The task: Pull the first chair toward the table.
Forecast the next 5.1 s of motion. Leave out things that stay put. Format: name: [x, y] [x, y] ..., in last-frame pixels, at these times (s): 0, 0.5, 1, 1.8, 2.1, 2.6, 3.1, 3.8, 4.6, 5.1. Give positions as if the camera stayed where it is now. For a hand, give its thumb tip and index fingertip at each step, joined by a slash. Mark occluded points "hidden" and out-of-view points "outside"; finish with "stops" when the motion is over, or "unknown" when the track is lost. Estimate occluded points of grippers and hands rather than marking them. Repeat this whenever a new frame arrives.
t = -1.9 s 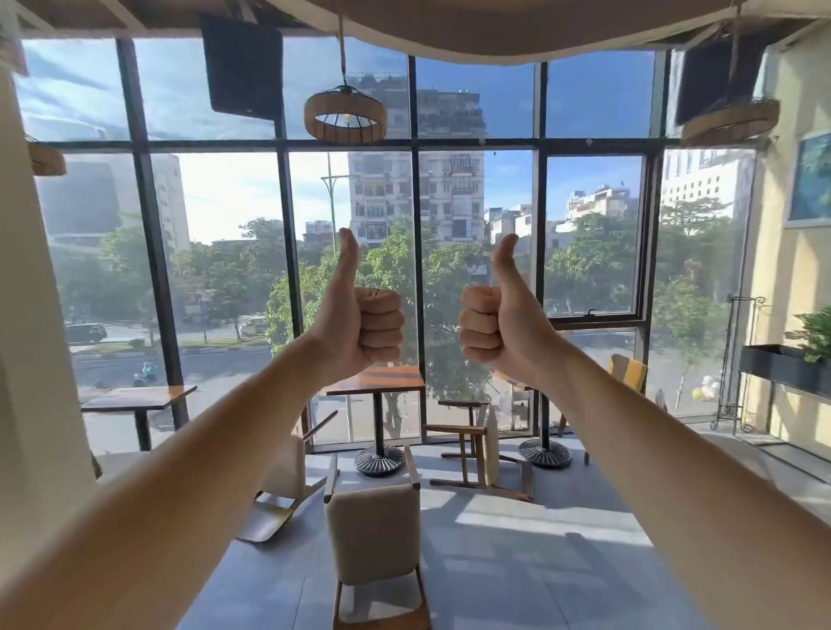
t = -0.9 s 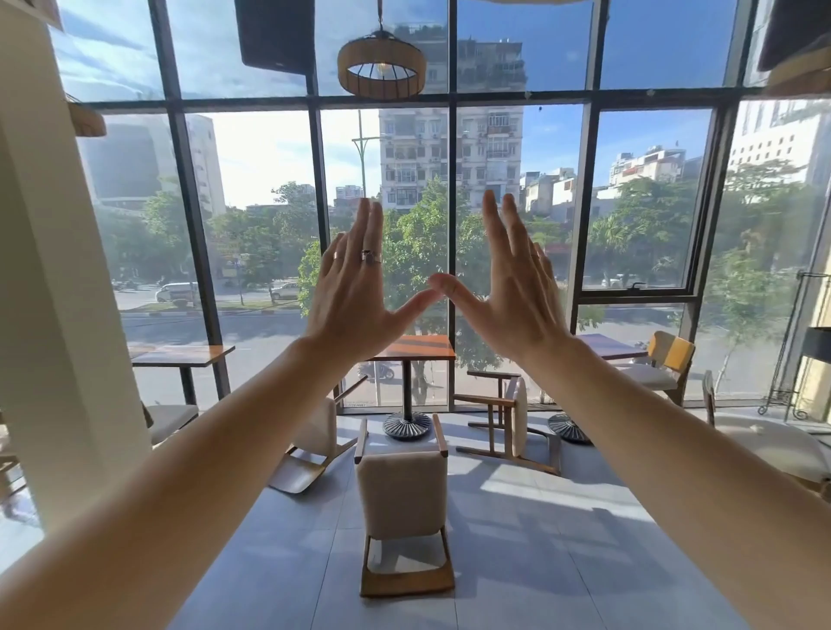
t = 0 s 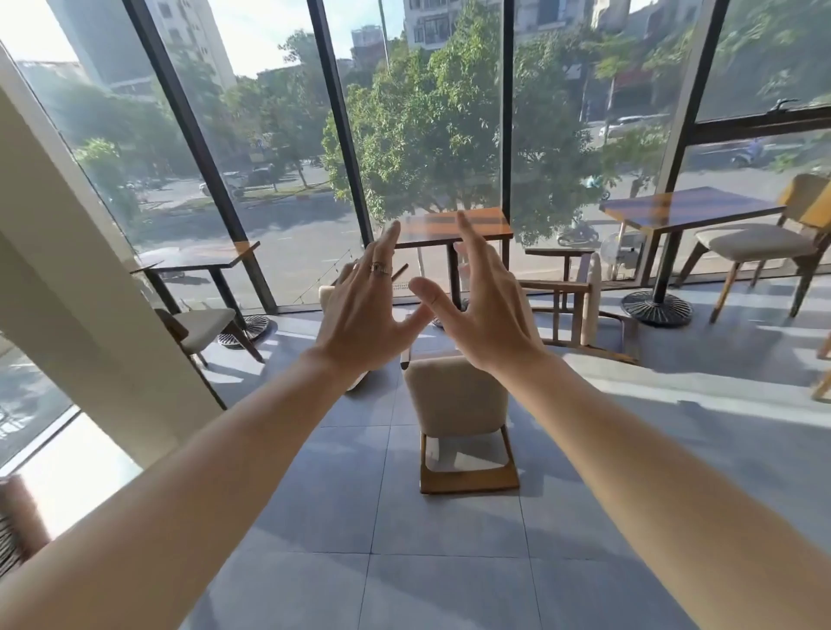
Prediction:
wooden chair with beige seat and narrow backrest: [460, 405] [460, 405] [460, 405] [460, 405] [460, 405] [460, 405] [460, 405] [460, 405] [465, 429] [465, 431]
left hand: [436, 294]/[394, 218] [452, 257]/[424, 215] [440, 291]/[419, 258] [464, 411]/[447, 389] [459, 395]/[445, 375] [461, 419]/[455, 404] [467, 457]/[462, 442] [467, 477]/[459, 468] [465, 477]/[459, 476] [469, 481]/[466, 487]
right hand: [414, 276]/[462, 208] [440, 236]/[466, 195] [430, 278]/[451, 248] [453, 411]/[467, 387] [445, 390]/[458, 369] [449, 419]/[456, 401] [454, 454]/[459, 436] [457, 471]/[463, 454] [460, 472]/[463, 457] [461, 476]/[469, 466]

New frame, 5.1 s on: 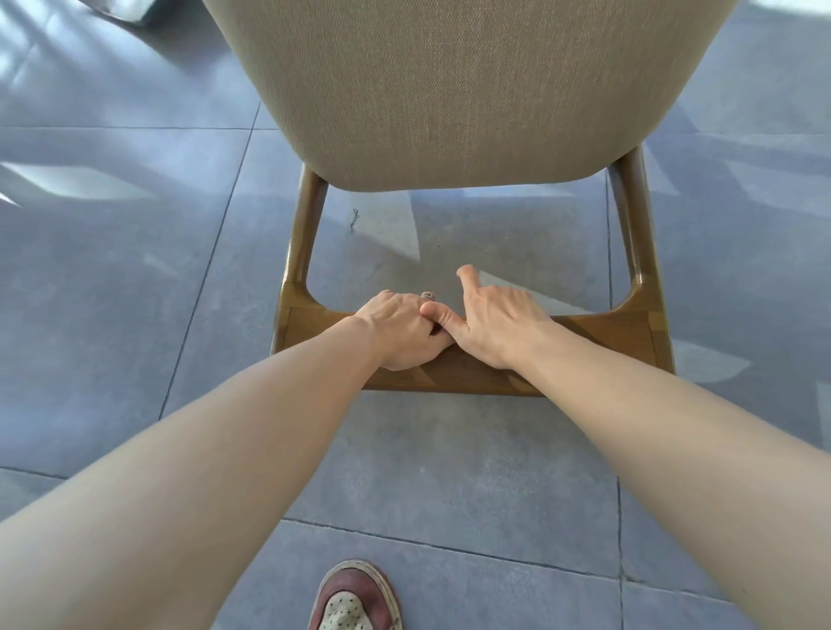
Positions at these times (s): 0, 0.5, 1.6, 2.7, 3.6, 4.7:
wooden chair with beige seat and narrow backrest: [467, 91] outside hidden hidden outside outside
left hand: [456, 318]/[442, 328] [446, 215]/[427, 228] unknown
right hand: [425, 302]/[463, 262] [404, 184]/[478, 137] unknown

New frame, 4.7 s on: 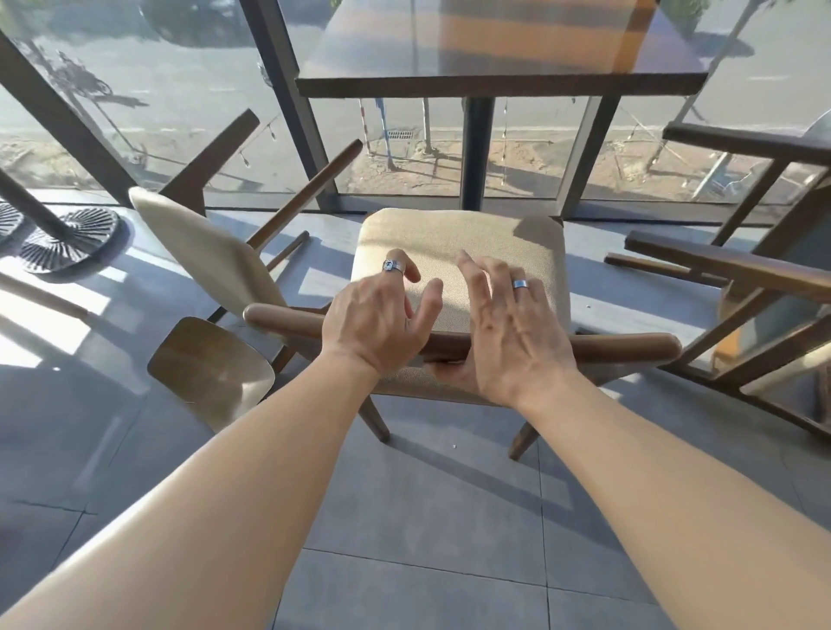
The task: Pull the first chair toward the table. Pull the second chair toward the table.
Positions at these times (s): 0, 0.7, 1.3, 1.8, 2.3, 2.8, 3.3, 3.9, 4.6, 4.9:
wooden chair with beige seat and narrow backrest: [457, 296] [465, 264] [467, 247] [477, 254] stops
left hand: [433, 275]/[411, 274] [449, 202]/[425, 199] [464, 174]/[442, 182] [397, 123]/[387, 143] [72, 30]/[62, 15] outside outside [83, 212]/[103, 200] [207, 329]/[215, 316] [217, 341]/[222, 325]
right hand: [429, 366]/[468, 250] [442, 290]/[474, 189] [442, 239]/[477, 159] [409, 110]/[427, 62] outside outside outside [60, 196]/[87, 176] [204, 327]/[223, 312] [223, 339]/[240, 325]

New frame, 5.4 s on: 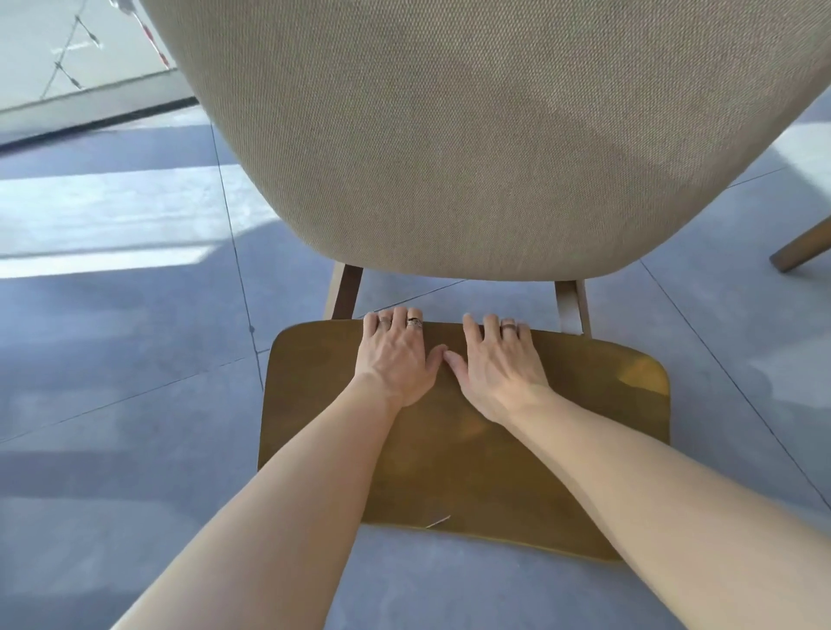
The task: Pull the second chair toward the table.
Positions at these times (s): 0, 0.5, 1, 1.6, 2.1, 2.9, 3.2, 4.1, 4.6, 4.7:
wooden chair with beige seat and wide rounded backrest: [467, 188] [467, 188] [471, 200] [460, 77] outside outside outside outside stops
left hand: [443, 341]/[411, 313] [438, 344]/[405, 347] [449, 383]/[406, 408] [427, 378]/[431, 330] [436, 357]/[366, 322] unknown
right hand: [449, 350]/[472, 313] [451, 368]/[488, 357] [458, 410]/[502, 398] [473, 379]/[523, 385] [497, 367]/[564, 349] unknown

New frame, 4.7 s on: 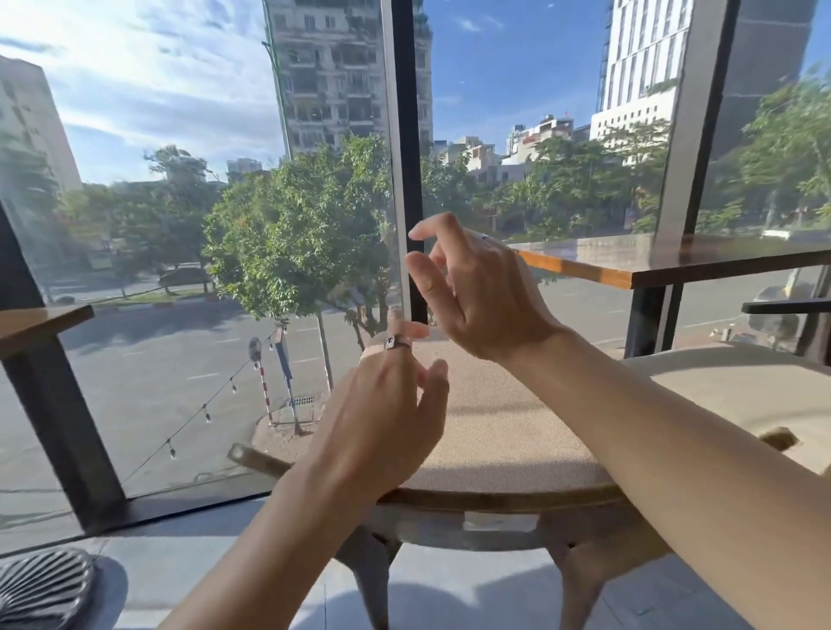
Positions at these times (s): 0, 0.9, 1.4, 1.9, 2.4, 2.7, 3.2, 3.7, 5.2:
wooden chair with beige seat and wide rounded backrest: [493, 442] [493, 442] [493, 442] [493, 442] [465, 432] [445, 449] [418, 451] [417, 448] [442, 390]
left hand: [447, 345]/[432, 379] [423, 278]/[415, 296] [426, 263]/[416, 265] [427, 255]/[416, 258] [411, 257]/[403, 258] [316, 274]/[318, 291] [264, 283]/[268, 271] [221, 306]/[206, 299] [324, 206]/[311, 217]
right hand: [409, 244]/[418, 230] [435, 262]/[455, 236] [442, 254]/[459, 236] [438, 262]/[452, 238] [398, 292]/[423, 251] [306, 299]/[366, 284] [288, 301]/[324, 273] [245, 287]/[283, 292] [336, 159]/[353, 172]

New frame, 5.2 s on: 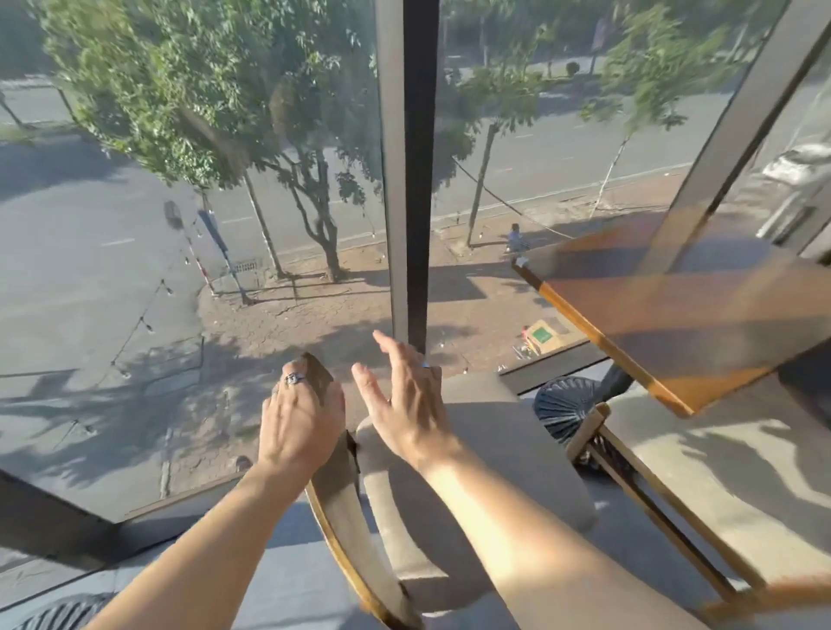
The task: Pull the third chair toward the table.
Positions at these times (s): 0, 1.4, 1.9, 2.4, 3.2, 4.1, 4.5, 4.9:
wooden chair with beige seat and wide rounded backrest: [467, 494] hidden hidden hidden outside hidden hidden hidden
left hand: [334, 382]/[310, 376] outside outside outside outside outside outside outside

